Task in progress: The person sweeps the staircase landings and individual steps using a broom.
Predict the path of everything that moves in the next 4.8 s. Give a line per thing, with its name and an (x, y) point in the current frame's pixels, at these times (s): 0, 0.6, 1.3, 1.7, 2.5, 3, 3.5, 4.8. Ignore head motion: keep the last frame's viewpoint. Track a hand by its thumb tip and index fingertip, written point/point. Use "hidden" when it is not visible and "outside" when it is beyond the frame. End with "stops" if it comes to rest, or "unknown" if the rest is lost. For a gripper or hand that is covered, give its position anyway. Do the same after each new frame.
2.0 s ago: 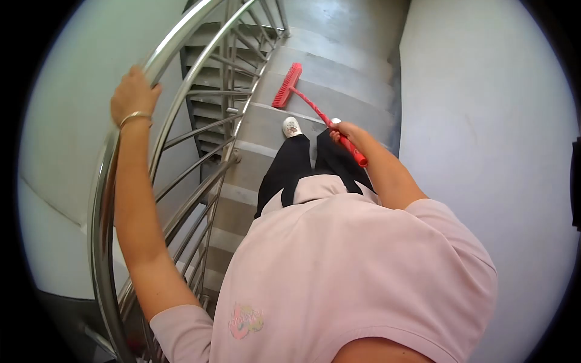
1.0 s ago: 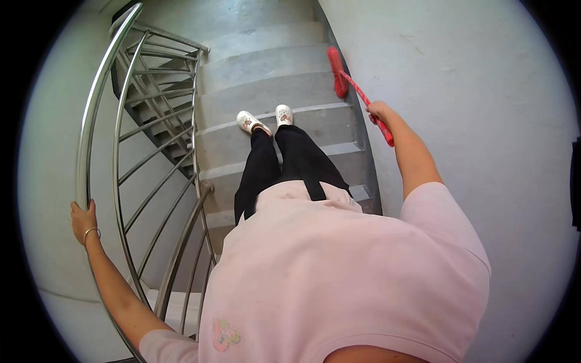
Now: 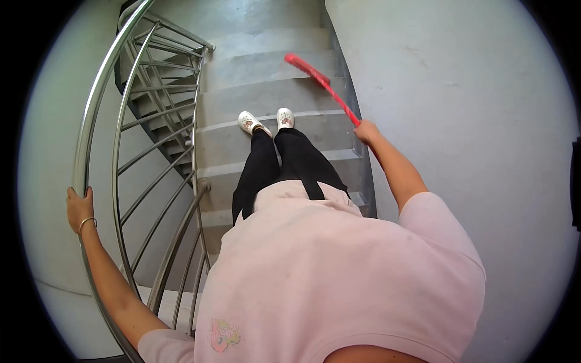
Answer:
red broom: (340, 100) (335, 106) (249, 96) (224, 102) (243, 89) (312, 76) (347, 78) (338, 70)
left hand: (85, 188)/(72, 192) (85, 187)/(72, 190) (89, 136)/(85, 121) (90, 129)/(89, 110) (225, 121)/(229, 119) (331, 113)/(334, 120) (323, 97)/(325, 105) (317, 97)/(316, 106)
right hand: (356, 129)/(359, 128) (351, 139)/(355, 140) (275, 115)/(276, 119) (243, 113)/(246, 114) (250, 104)/(252, 105) (308, 100)/(309, 104) (318, 89)/(316, 92) (307, 84)/(306, 87)

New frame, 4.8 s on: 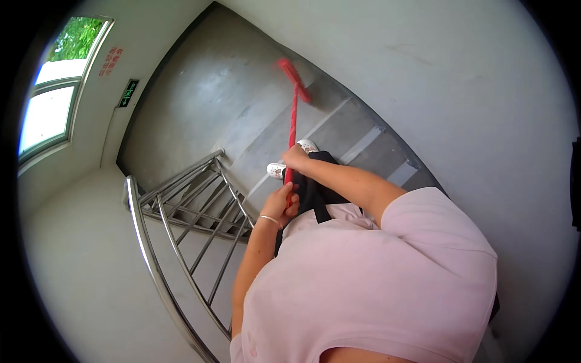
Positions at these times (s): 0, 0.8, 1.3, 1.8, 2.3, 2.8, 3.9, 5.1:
red broom: (293, 123) (259, 121) (263, 166) (225, 187) (203, 174) (224, 110) (228, 92) (232, 89)
left hand: (290, 182)/(298, 188) (300, 189)/(296, 190) (287, 195)/(287, 196) (242, 204)/(245, 206) (222, 179)/(222, 186) (234, 119)/(235, 122) (223, 119)/(225, 122) (222, 122)/(227, 128)
right hand: (287, 154)/(291, 155) (271, 158)/(275, 160) (274, 182)/(277, 185) (242, 194)/(246, 197) (223, 180)/(226, 180) (240, 128)/(243, 128) (229, 117)/(231, 119) (231, 116)/(232, 118)

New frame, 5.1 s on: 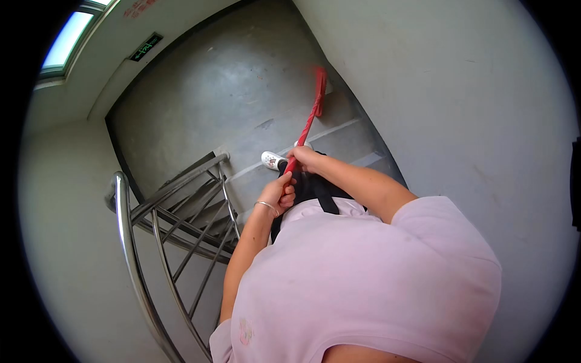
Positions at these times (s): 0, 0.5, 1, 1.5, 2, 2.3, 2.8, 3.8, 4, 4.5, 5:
red broom: (308, 125) (264, 133) (233, 112) (272, 70) (265, 75) (212, 82) (211, 86) (219, 55) (242, 46) (200, 46) (166, 53)
left hand: (289, 172)/(294, 182) (268, 171)/(273, 181) (227, 150)/(234, 157) (266, 91)/(262, 83) (242, 98)/(242, 91) (187, 109)/(188, 103) (205, 109)/(201, 107) (197, 83)/(197, 80) (218, 63)/(218, 61) (163, 67)/(161, 65) (137, 82)/(135, 82)
right hand: (287, 153)/(288, 157) (263, 156)/(263, 159) (234, 127)/(234, 133) (271, 79)/(270, 82) (257, 89)/(255, 93) (200, 100)/(198, 103) (215, 101)/(215, 105) (217, 69)/(216, 72) (240, 57)/(238, 59) (186, 63)/(183, 70) (161, 72)/(161, 74)

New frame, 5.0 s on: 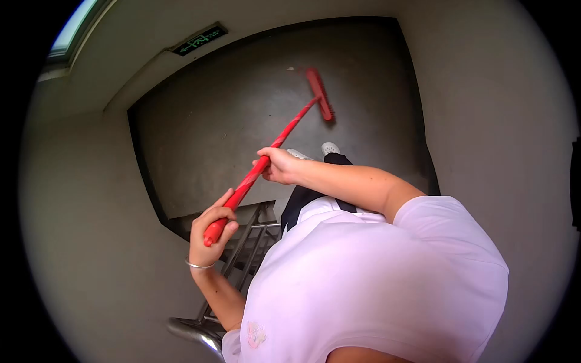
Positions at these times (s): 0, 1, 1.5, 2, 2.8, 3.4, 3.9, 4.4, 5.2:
red broom: (287, 131) (287, 147) (290, 124) (315, 81) (176, 130) (117, 183) (116, 150) (116, 123) (103, 175)
left hand: (238, 223)/(233, 219) (224, 210)/(223, 204) (203, 182)/(202, 173) (247, 120)/(246, 117) (138, 196)/(138, 194) (98, 223)/(97, 224) (98, 199)/(98, 199) (92, 166)/(91, 167) (92, 204)/(91, 205)
right hand: (260, 152)/(260, 157) (272, 144)/(271, 152) (254, 128)/(253, 135) (298, 88)/(295, 95) (182, 148)/(182, 154) (126, 190)/(126, 196) (133, 155)/(134, 160) (126, 143)/(126, 149) (122, 185)/(123, 187)

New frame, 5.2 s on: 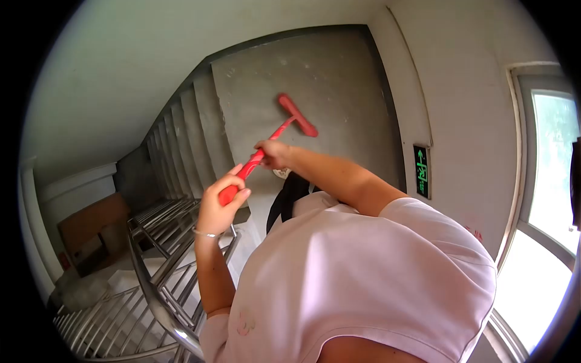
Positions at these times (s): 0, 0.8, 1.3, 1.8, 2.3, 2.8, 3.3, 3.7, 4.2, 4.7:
red broom: (276, 134) (288, 35) (249, 66) (325, 137) (307, 151) (212, 77) (238, 84) (266, 77) (255, 98) (277, 95)
left hand: (247, 191)/(243, 191) (274, 49)/(271, 49) (288, 64)/(267, 60) (375, 178)/(368, 182) (359, 143)/(348, 145) outside unknown
right hand: (254, 146)/(255, 152) (282, 60)/(282, 62) (259, 69)/(263, 68) (340, 89)/(334, 87) (301, 115)/(299, 116) (200, 38)/(195, 44) (268, 41)/(264, 40) (330, 41)/(324, 39) (311, 84)/(311, 80) (335, 78)/(332, 75)

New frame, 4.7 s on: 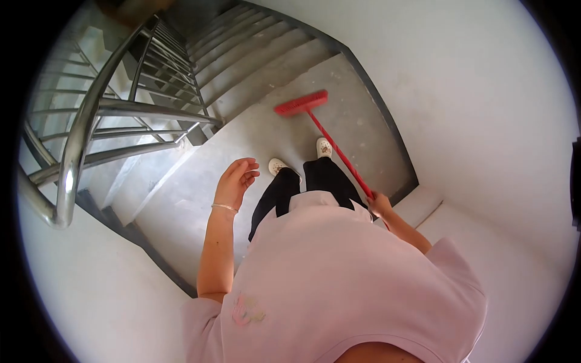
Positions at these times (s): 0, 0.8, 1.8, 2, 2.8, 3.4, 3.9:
red broom: (335, 147) (286, 110) (267, 48) (287, 38) (282, 28) (316, 4) (323, 9)
left hand: (244, 162)/(252, 161) (161, 124)/(168, 119) (119, 87)/(107, 89) (116, 66)/(109, 66) (112, 66)/(100, 68) stops
right hand: (368, 197)/(370, 191) (348, 124)/(347, 121) (300, 50)/(302, 54) (332, 41)/(331, 42) (317, 28)/(315, 30) (352, 3)/(350, 3) (361, 5)/(356, 6)

